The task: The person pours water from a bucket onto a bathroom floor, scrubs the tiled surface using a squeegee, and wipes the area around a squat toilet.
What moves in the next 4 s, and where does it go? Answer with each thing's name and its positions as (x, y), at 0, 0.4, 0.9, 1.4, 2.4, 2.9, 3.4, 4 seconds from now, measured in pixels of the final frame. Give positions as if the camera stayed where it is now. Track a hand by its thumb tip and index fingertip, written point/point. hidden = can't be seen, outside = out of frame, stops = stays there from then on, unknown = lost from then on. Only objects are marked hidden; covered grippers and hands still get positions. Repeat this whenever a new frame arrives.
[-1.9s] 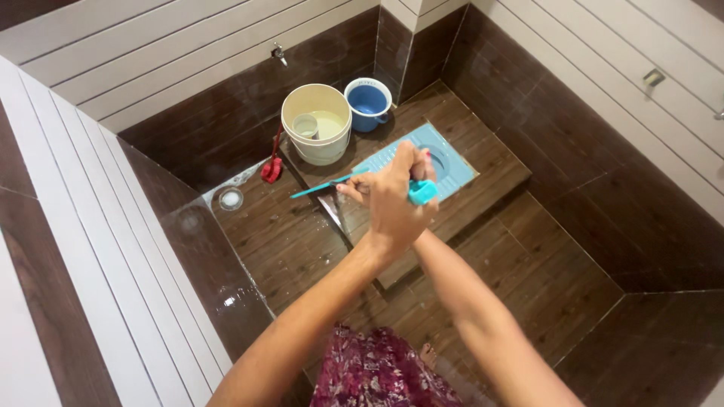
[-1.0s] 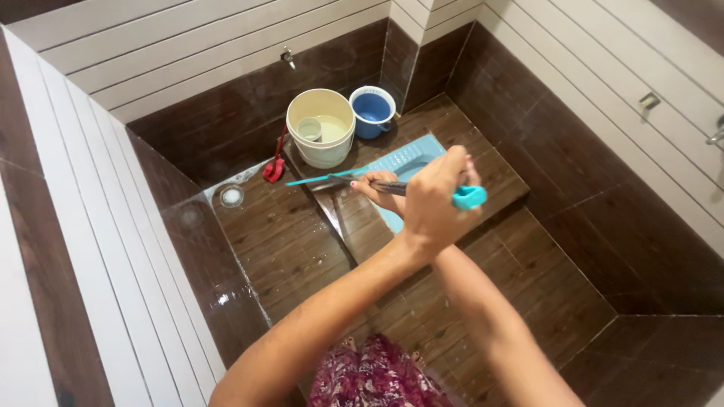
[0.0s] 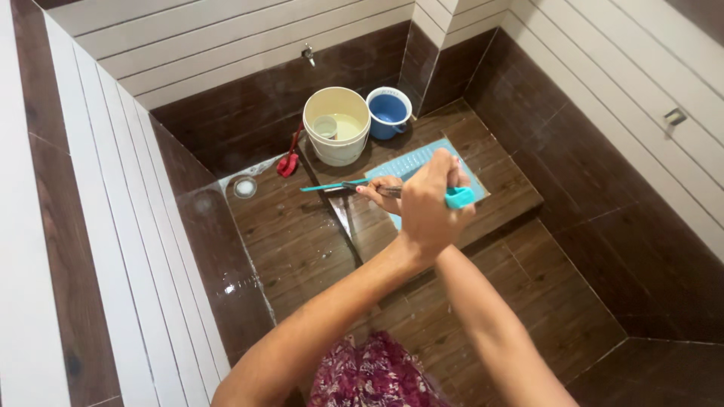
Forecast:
turquoise long-handled squeegee: (390, 191) (452, 216) (514, 221) (488, 204) (436, 215) (468, 194) (444, 207) (478, 207)
left hand: (467, 181)/(455, 167) (563, 125)/(551, 126) (566, 185)/(543, 208) (562, 137)/(534, 177) (529, 119)/(508, 167) (534, 145)/(502, 182) (544, 105)/(516, 158) (521, 169)/(502, 195)
right hand: (359, 189)/(372, 194) (406, 223)/(424, 237) (497, 202)/(494, 218) (434, 230)/(435, 229) (385, 269)/(393, 246) (450, 210)/(459, 191) (388, 255)/(405, 230) (476, 195)/(478, 199)

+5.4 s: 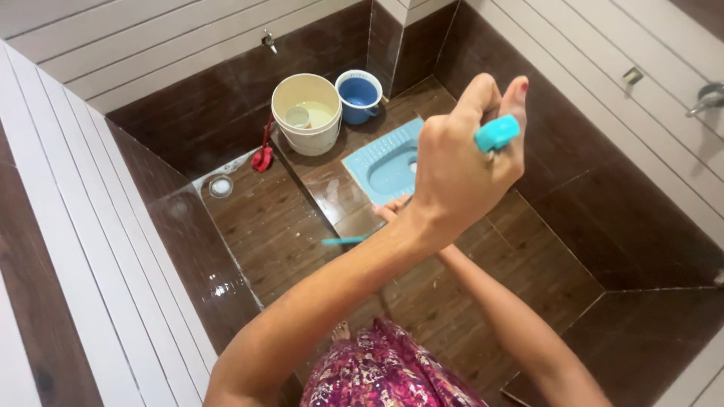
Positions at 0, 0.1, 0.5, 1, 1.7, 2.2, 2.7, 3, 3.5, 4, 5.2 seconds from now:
turquoise long-handled squeegee: (413, 200) (426, 196) (363, 181) (380, 184) (338, 170) (403, 184) (510, 179) (500, 188) (461, 190) (505, 179) (466, 174)
left hand: (524, 89)/(490, 126) (520, 64)/(490, 109) (447, 127)/(429, 155) (442, 72)/(437, 104) (400, 135)/(388, 157) (459, 31)/(457, 66) (640, 74)/(591, 109) (545, 173)/(511, 185) (577, 72)/(539, 134) (626, 113)/(573, 151) (546, 122)/(498, 155)
right hand: (374, 207)/(396, 221) (380, 212)/(398, 227) (337, 178)/(353, 186) (358, 192)/(373, 201) (319, 172)/(334, 177) (370, 195)/(381, 196) (463, 183)/(473, 171) (482, 159)/(492, 153) (418, 207)/(423, 191) (479, 150)/(500, 146) (428, 190)/(440, 168)

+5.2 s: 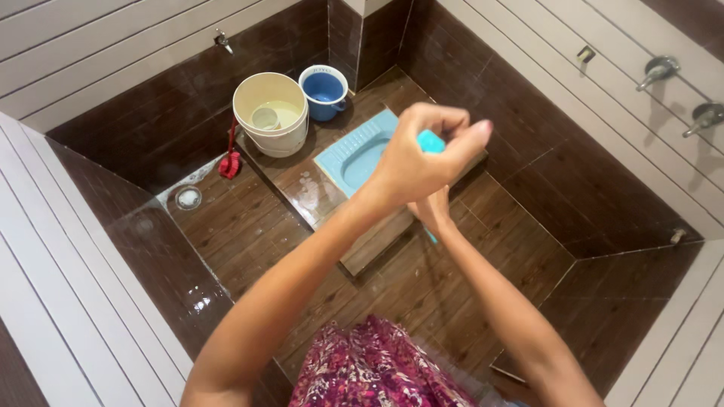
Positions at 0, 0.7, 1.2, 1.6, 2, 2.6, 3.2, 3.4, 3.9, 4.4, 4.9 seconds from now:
turquoise long-handled squeegee: (428, 170) (393, 202) (459, 172) (423, 160) (366, 208) (325, 166) (415, 157) (487, 115) (526, 29) outside outside
left hand: (490, 117)/(449, 153) (523, 59)/(465, 128) (479, 162)/(465, 174) (493, 66)/(466, 108) (498, 38)/(450, 109) (335, 92)/(334, 132) outside/(534, 20) outside outside outside outside
right hand: (397, 186)/(406, 164) (349, 215)/(358, 208) (457, 159)/(453, 160) (393, 163)/(406, 143) (333, 236)/(337, 213) (309, 177)/(317, 155) (383, 186)/(387, 199) (436, 146)/(440, 154) (476, 58)/(481, 67) (459, 13)/(459, 11) outside

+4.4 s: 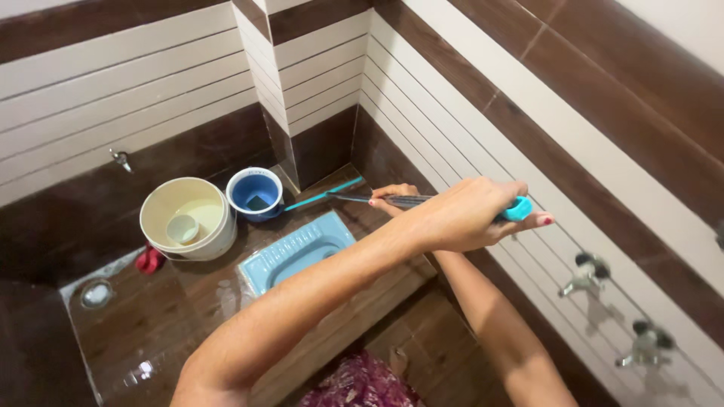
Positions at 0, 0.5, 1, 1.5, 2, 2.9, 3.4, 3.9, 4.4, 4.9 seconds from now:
turquoise long-handled squeegee: (405, 201) (422, 154) (455, 162) (436, 156) (444, 159) (488, 185) (507, 241) (481, 255) (525, 312) (505, 282)
left hand: (541, 221)/(510, 210) (535, 125)/(511, 144) (599, 105)/(569, 135) (566, 96)/(528, 124) (587, 108)/(561, 141) (672, 142)/(642, 158) outside/(705, 224) (680, 285)/(659, 282) outside outside/(709, 321)
right hand: (372, 203)/(376, 196) (390, 160)/(392, 163) (414, 167)/(415, 177) (405, 167)/(410, 175) (407, 173)/(409, 179) (438, 193)/(437, 203) (460, 237)/(458, 249) (440, 238)/(438, 246) (496, 297)/(492, 303) (454, 261)/(450, 269)

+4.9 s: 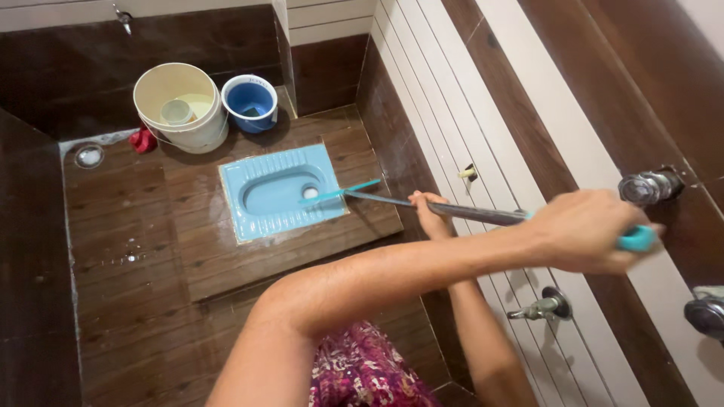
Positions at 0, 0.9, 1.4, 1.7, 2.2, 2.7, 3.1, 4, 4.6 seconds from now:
turquoise long-handled squeegee: (455, 211) (505, 262) (430, 240) (412, 260) (393, 263) (400, 317) (390, 343) outside (377, 309)
left hand: (658, 246)/(626, 254) (667, 271)/(603, 261) (481, 237)/(439, 224) (468, 245)/(427, 236) (422, 262)/(386, 254) (417, 354)/(388, 334) outside/(418, 402) outside (389, 359)/(363, 341)
right hand: (418, 195)/(414, 203) (459, 246)/(456, 254) (418, 230)/(417, 241) (393, 247)/(389, 262) (384, 254)/(384, 263) (403, 302)/(406, 298) (387, 308)/(381, 321) (405, 370)/(395, 390) (378, 279)/(383, 287)

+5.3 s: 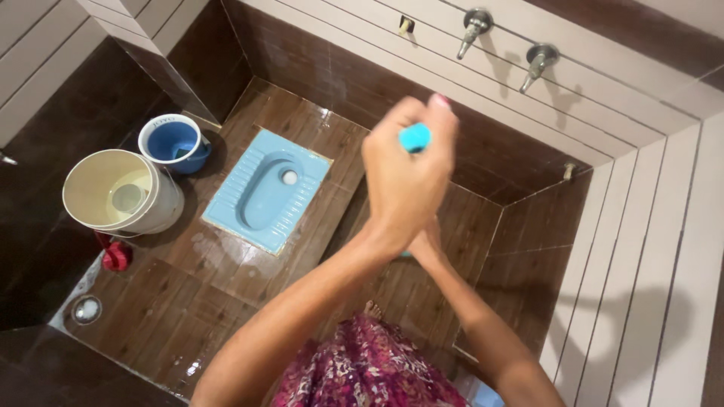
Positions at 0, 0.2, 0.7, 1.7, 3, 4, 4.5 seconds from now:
turquoise long-handled squeegee: (412, 187) (383, 178) (387, 194) (468, 231) (479, 272) (360, 339) (378, 373)
left hand: (446, 108)/(442, 143) (382, 118)/(369, 129) (383, 197)/(375, 216) (503, 260)/(478, 262) (576, 297)/(554, 315) (379, 341)/(356, 365) outside
right hand: (384, 218)/(395, 213) (382, 192)/(390, 186) (385, 193)/(384, 188) (457, 241)/(452, 223) (453, 252)/(457, 252) (350, 300)/(351, 290) (376, 338)/(373, 324)

